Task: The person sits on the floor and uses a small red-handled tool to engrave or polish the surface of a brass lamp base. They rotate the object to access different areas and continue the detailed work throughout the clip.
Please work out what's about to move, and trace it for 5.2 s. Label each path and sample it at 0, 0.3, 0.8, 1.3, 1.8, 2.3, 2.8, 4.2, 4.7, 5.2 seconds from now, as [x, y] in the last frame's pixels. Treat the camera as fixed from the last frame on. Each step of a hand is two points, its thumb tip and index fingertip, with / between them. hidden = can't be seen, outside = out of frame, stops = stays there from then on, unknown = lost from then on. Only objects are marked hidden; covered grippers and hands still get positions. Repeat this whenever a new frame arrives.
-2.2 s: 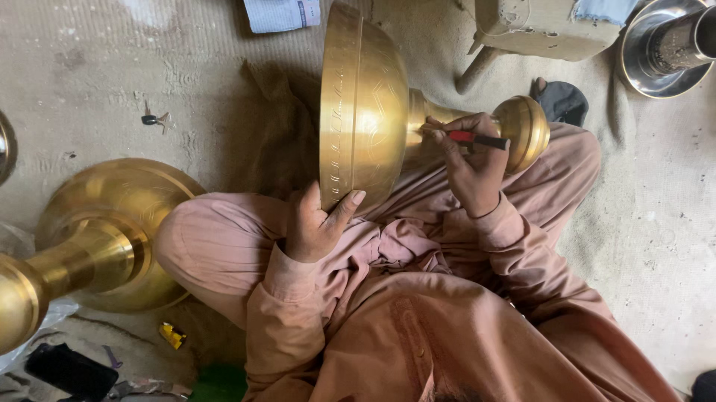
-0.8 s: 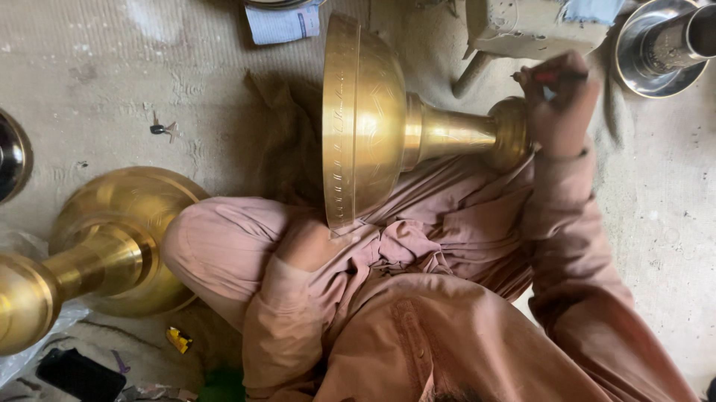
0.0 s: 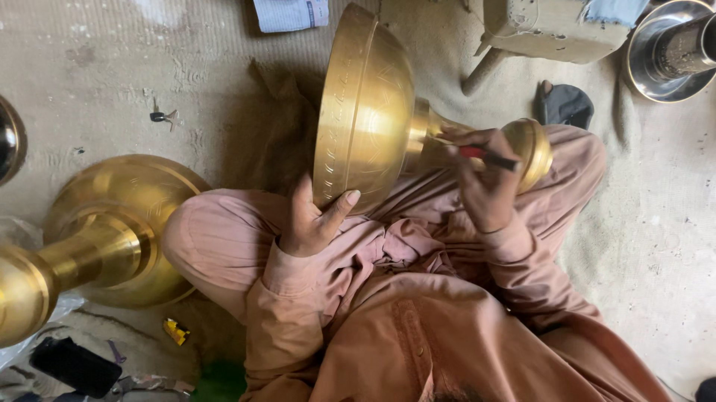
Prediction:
engraved brass lamp base: [394, 118] [396, 115] [397, 120] [397, 123] [397, 122] [397, 127] [398, 124] [412, 98] [394, 107] [392, 110]
red-handled engraving tool: [474, 153] [464, 164] [460, 178] [439, 207] [462, 176] [469, 153] [455, 180] [467, 173] [478, 157] [462, 154]
left hand: [355, 194]/[351, 169] [357, 195]/[351, 172] [356, 194]/[350, 171] [355, 191]/[347, 167] [355, 194]/[350, 174] [354, 195]/[350, 174] [352, 184]/[346, 157] [383, 106]/[356, 53] [356, 101]/[336, 58] [355, 121]/[342, 99]
right hand: [454, 153]/[463, 143] [442, 152]/[449, 149] [442, 163]/[454, 165] [424, 181]/[435, 187] [440, 162]/[446, 162] [440, 149]/[454, 148] [433, 169]/[445, 171] [446, 152]/[451, 150] [450, 149]/[464, 147] [434, 136]/[449, 144]

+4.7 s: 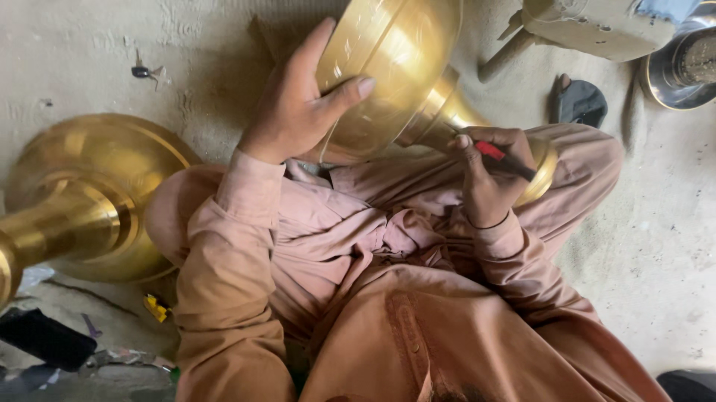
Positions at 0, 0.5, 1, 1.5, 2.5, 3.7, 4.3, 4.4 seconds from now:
engraved brass lamp base: [414, 89] [413, 93] [414, 96] [416, 95] [415, 98] [400, 123] [420, 126] [419, 129]
red-handled engraving tool: [491, 151] [475, 146] [457, 163] [463, 163] [459, 161] [479, 156] [461, 173] [461, 171]
left hand: [373, 78]/[355, 27] [371, 102]/[360, 75] [373, 104]/[362, 71] [376, 98]/[364, 61] [376, 99]/[360, 63] [389, 103]/[380, 41] [422, 97]/[414, 39] [424, 95]/[415, 37]
right hand: [463, 139]/[478, 139] [447, 124]/[462, 134] [433, 144]/[453, 157] [438, 141]/[450, 149] [437, 145]/[458, 156] [453, 148]/[462, 149] [440, 154]/[447, 160] [441, 151]/[449, 158]

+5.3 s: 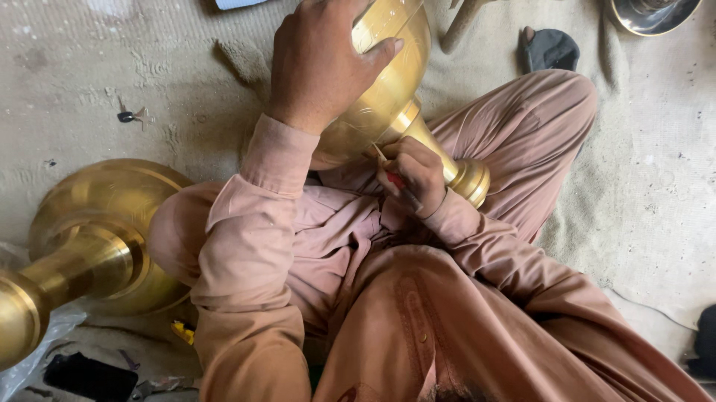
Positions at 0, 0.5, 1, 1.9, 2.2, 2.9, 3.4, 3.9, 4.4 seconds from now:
engraved brass lamp base: [383, 107] [381, 112] [381, 111] [383, 115] [362, 123] [372, 120] [380, 110] [378, 110] [376, 116]
red-handled engraving tool: [395, 179] [450, 132] [436, 150] [416, 170] [437, 152] [425, 143] [406, 166] [399, 175] [439, 143]
left hand: [398, 43]/[375, 5] [390, 60]/[369, 5] [389, 55]/outside [390, 67]/[369, 6] [298, 192]/[277, 180] [342, 111]/[321, 84] [368, 69]/[343, 41] [368, 67]/[341, 43] [367, 83]/[335, 57]
right hand: [382, 162]/[395, 167] [424, 112]/[435, 118] [416, 133]/[426, 140] [397, 160]/[411, 164] [414, 137]/[424, 141] [400, 132]/[410, 139] [387, 155]/[403, 161] [383, 162]/[395, 167] [414, 133]/[426, 139]

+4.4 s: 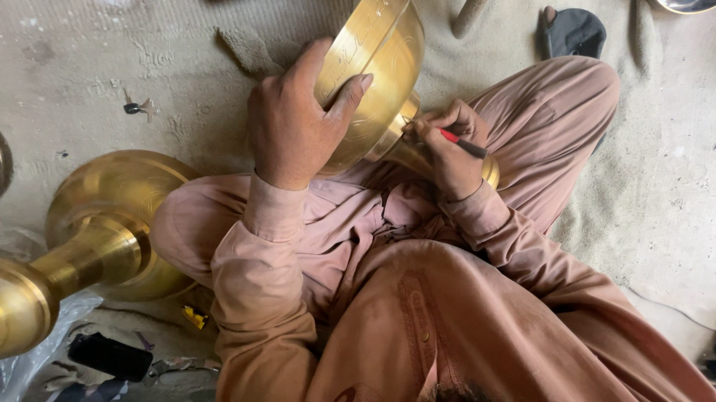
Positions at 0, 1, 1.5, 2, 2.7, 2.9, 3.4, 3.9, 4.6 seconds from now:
red-handled engraving tool: [447, 135] [410, 171] [438, 149] [434, 124] [414, 160] [406, 173] [384, 188] [445, 132] [431, 153]
left hand: [368, 75]/[335, 47] [375, 62]/[345, 43] [297, 190]/[269, 188] [325, 101]/[299, 75] [328, 108]/[302, 78] [332, 105]/[304, 76] [336, 104]/[306, 75] [323, 126]/[294, 97] [326, 124]/[296, 96]
right hand: [421, 124]/[434, 130] [397, 162]/[413, 164] [415, 134]/[425, 138] [409, 113]/[417, 119] [391, 153]/[403, 159] [386, 166]/[404, 167] [375, 184]/[383, 181] [419, 119]/[428, 123] [406, 141]/[419, 145]

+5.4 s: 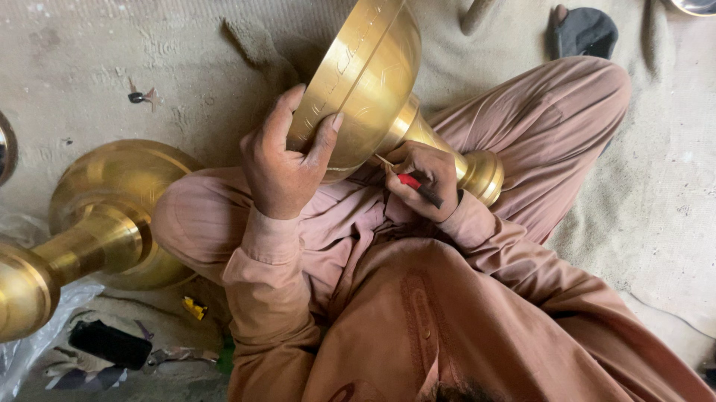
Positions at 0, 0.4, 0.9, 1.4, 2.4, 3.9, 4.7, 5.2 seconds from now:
red-handled engraving tool: [408, 180] [415, 176] [449, 134] [447, 128] [445, 139] [411, 181] [441, 131] [422, 165]
left hand: [337, 114]/[310, 85] [335, 128]/[310, 100] [321, 128]/[309, 117] [325, 131]/[315, 124] [325, 129]/[315, 123] [331, 128]/[320, 125] [320, 132]/[313, 123] [323, 133]/[310, 127]
right hand: [392, 173]/[411, 174] [399, 172]/[411, 170] [423, 120]/[434, 123] [421, 117]/[433, 123] [421, 128]/[431, 133] [390, 177]/[407, 181] [414, 117]/[426, 124] [400, 159]/[412, 162]

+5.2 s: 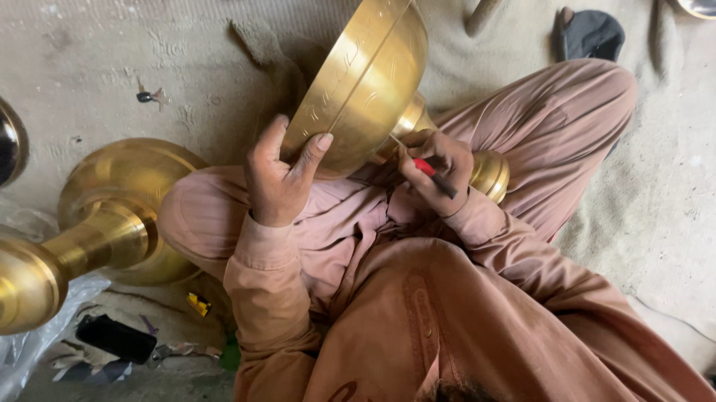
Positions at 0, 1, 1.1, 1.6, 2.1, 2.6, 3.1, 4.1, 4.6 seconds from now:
red-handled engraving tool: [424, 166] [453, 137] [449, 145] [431, 164] [413, 181] [436, 168] [445, 134] [449, 145] [439, 157]
left hand: [326, 133]/[313, 128] [324, 140]/[316, 134] [325, 140]/[315, 134] [324, 138]/[316, 133] [327, 135]/[320, 130] [322, 175]/[304, 159] [331, 140]/[318, 126] stops
right hand: [402, 160]/[415, 163] [429, 125]/[440, 131] [421, 133]/[435, 140] [411, 150]/[424, 155] [397, 172]/[413, 177] [414, 155]/[425, 157] [420, 120]/[434, 126] [420, 134]/[432, 141] [418, 140]/[431, 149]

